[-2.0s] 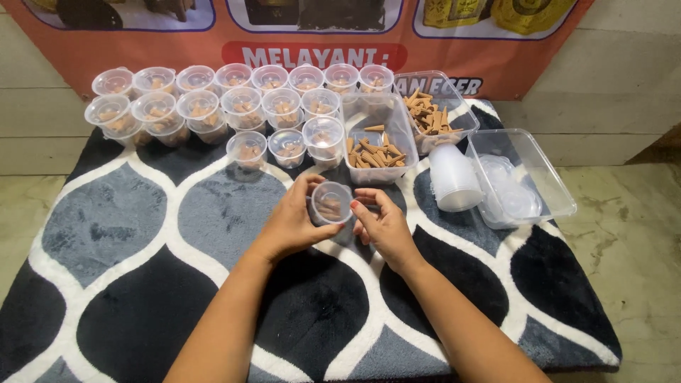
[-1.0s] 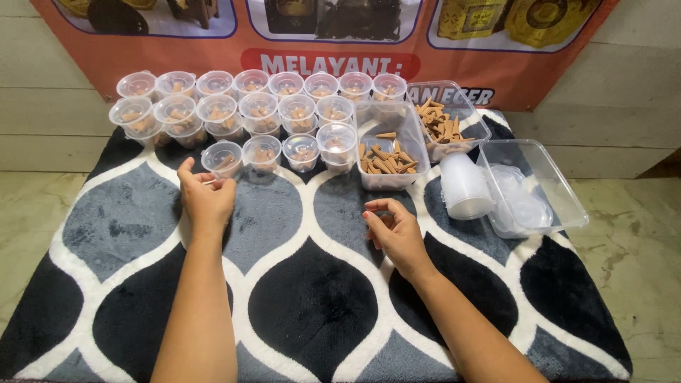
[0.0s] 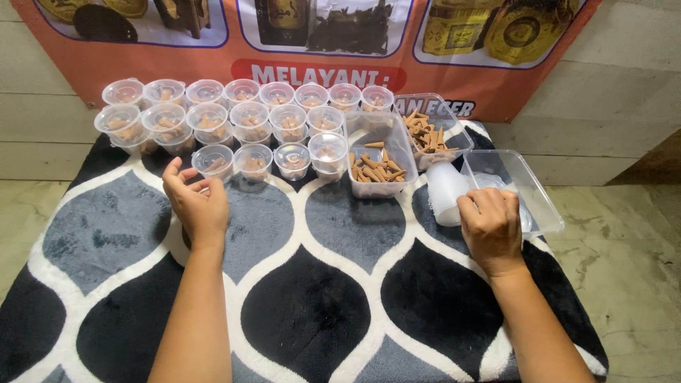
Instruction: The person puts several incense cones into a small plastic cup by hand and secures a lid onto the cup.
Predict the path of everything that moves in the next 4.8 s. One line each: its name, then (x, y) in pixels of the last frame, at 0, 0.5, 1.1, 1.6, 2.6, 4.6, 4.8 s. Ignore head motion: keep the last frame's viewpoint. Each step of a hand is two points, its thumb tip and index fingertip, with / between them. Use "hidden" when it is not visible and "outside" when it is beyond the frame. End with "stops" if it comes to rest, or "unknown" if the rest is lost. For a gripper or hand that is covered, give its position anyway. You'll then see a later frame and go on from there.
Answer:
small clear plastic cup: hidden (455, 221) (352, 223) (356, 216) (348, 207) (343, 218) (343, 218)
brown incense cone: hidden hidden hidden hidden (348, 190) (347, 225) (347, 225)
left hand: (209, 187)/(177, 162) (245, 171)/(209, 147) (369, 248)/(354, 204) (369, 243)/(356, 198) (367, 237)/(346, 195) unknown
right hand: (463, 197)/(463, 209) (473, 213)/(462, 213) (394, 179)/(379, 174) (399, 167)/(399, 168) (364, 191)/(358, 192) (362, 156)/(380, 188) (365, 156)/(382, 189)

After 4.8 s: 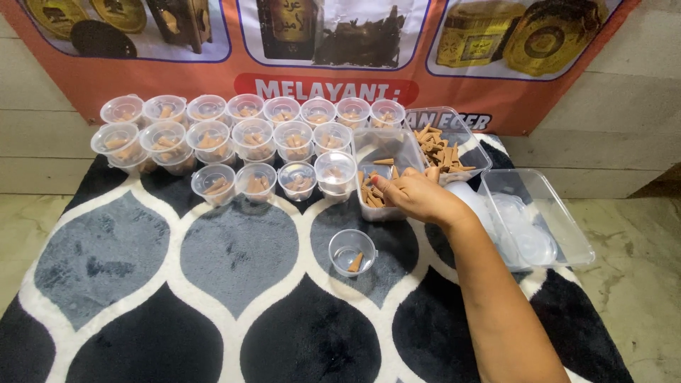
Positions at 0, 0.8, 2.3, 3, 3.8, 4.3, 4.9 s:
small clear plastic cup: (351, 253) (352, 239) (349, 241) (343, 246) (352, 241) stops
brown incense cone: (355, 262) (349, 242) (345, 242) (337, 244) (345, 242) stops
left hand: outside/(273, 311) (367, 263)/(330, 209) (364, 267)/(335, 221) (363, 265)/(330, 230) (364, 265)/(336, 229) stops
right hand: (375, 177)/(393, 211) (365, 180)/(387, 217) (371, 167)/(383, 200) (344, 251)/(349, 249) (397, 179)/(395, 180) (399, 190)/(392, 189) (402, 187)/(401, 188)

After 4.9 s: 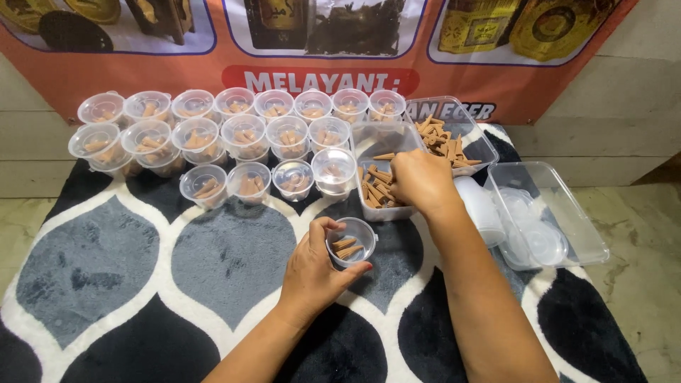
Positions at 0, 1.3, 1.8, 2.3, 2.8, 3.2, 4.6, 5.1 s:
right hand: (406, 185)/(405, 185) (387, 184)/(388, 191) (379, 194)/(383, 196) (365, 220)/(365, 221) (351, 223)/(352, 223) (382, 186)/(386, 188) (447, 225)/(437, 223) (532, 252)/(530, 207)

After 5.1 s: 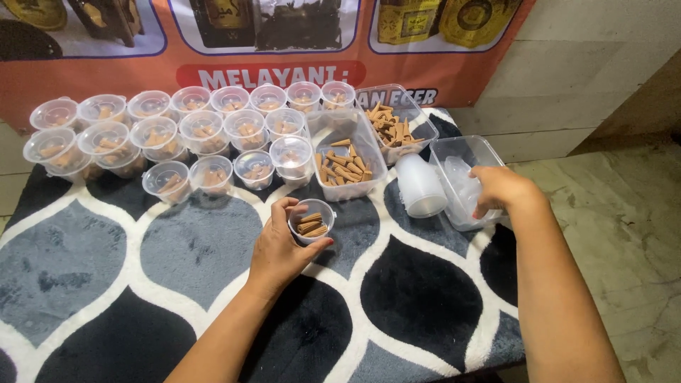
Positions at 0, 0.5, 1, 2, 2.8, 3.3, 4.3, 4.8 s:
small clear plastic cup: (312, 221) (309, 219) (309, 221) (306, 219) (293, 210) (291, 212) (308, 222) (313, 212)
round clear plastic lid: hidden hidden hidden (370, 226) (285, 205) (291, 208) (308, 218) (313, 208)
small stack of clear plastic lids: (480, 202) (486, 199) (457, 199) (374, 232) stops
left hand: (329, 244)/(296, 205) (329, 242)/(296, 204) (328, 243)/(295, 204) (323, 242)/(289, 198) (298, 231)/(278, 188) (287, 208)/(277, 192) (308, 218)/(296, 198) (308, 219)/(289, 204)
right hand: (478, 218)/(474, 179) (488, 212)/(491, 184) (464, 207)/(463, 190) (380, 243)/(384, 246) (300, 227)/(286, 227) (311, 226)/(306, 206) (312, 217)/(312, 195) (316, 212)/(316, 193)

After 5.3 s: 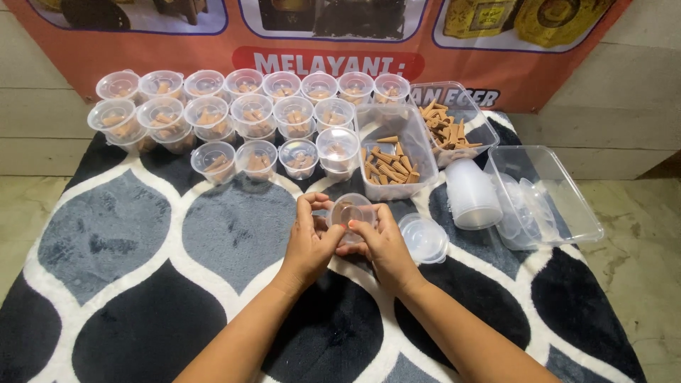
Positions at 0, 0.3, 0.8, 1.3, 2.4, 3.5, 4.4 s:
small clear plastic cup: (352, 220) (344, 231) (338, 225) (342, 221) (347, 218) (342, 204) (339, 195)
round clear plastic lid: (352, 216) (344, 228) (338, 222) (342, 218) (347, 214) (342, 200) (339, 191)
left hand: (341, 225)/(328, 200) (334, 215)/(335, 206) (330, 212)/(331, 203) (337, 216)/(335, 200) (340, 227)/(331, 202) (348, 221)/(322, 203) (323, 205)/(310, 192)
right hand: (346, 221)/(352, 211) (337, 233)/(344, 211) (341, 226)/(346, 207) (344, 220)/(350, 204) (350, 214)/(359, 210) (356, 207)/(351, 204) (357, 212)/(362, 201)

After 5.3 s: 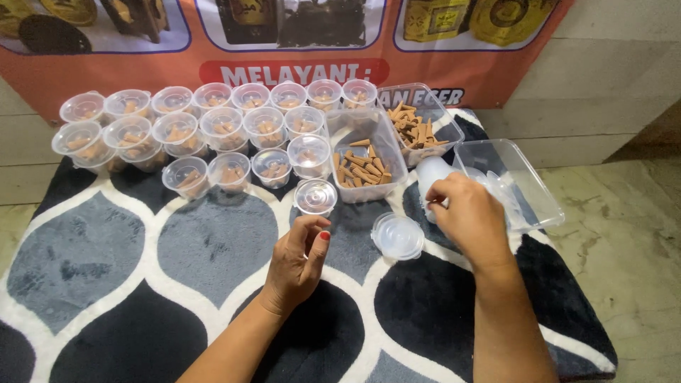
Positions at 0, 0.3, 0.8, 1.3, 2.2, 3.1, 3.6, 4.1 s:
small clear plastic cup: hidden hidden (456, 219) (420, 239) (355, 248) (330, 226) stops
left hand: (325, 236)/(328, 228) (324, 236)/(329, 229) (322, 235)/(328, 226) (376, 281)/(345, 229) (370, 276)/(351, 223) (353, 247)/(324, 202) (352, 245)/(321, 202) (350, 243)/(322, 201)
right hand: (430, 211)/(430, 207) (460, 212)/(464, 205) (465, 200)/(461, 211) (440, 221)/(440, 219) (361, 183)/(372, 174) (341, 229)/(338, 230) (366, 160)/(366, 160) (396, 171)/(386, 176)

